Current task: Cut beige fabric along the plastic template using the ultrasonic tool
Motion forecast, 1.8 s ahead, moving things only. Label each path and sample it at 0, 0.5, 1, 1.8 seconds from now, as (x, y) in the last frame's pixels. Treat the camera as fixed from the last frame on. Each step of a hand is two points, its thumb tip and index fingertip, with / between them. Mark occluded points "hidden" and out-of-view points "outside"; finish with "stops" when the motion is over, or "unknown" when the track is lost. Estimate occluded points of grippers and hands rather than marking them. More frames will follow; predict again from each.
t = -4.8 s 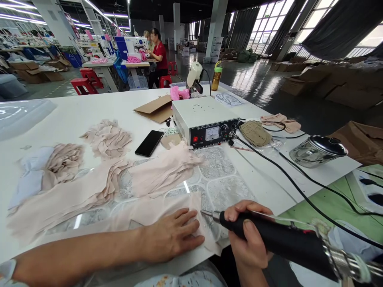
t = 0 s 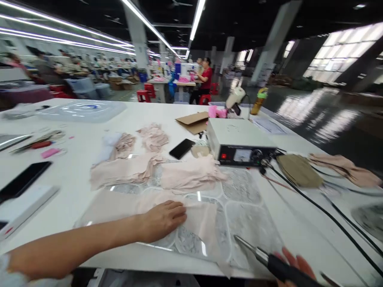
single beige fabric piece: (153, 203) (159, 206) (133, 222) (132, 214)
left hand: (181, 225)/(187, 224) (187, 223)/(188, 221) (150, 204)/(157, 206) (121, 204)/(121, 208)

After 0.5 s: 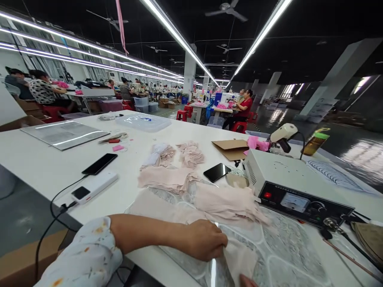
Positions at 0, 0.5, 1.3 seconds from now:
single beige fabric piece: (191, 219) (172, 224) (166, 217)
left hand: (218, 251)/(220, 250) (190, 214)/(195, 218) (158, 204)/(158, 208)

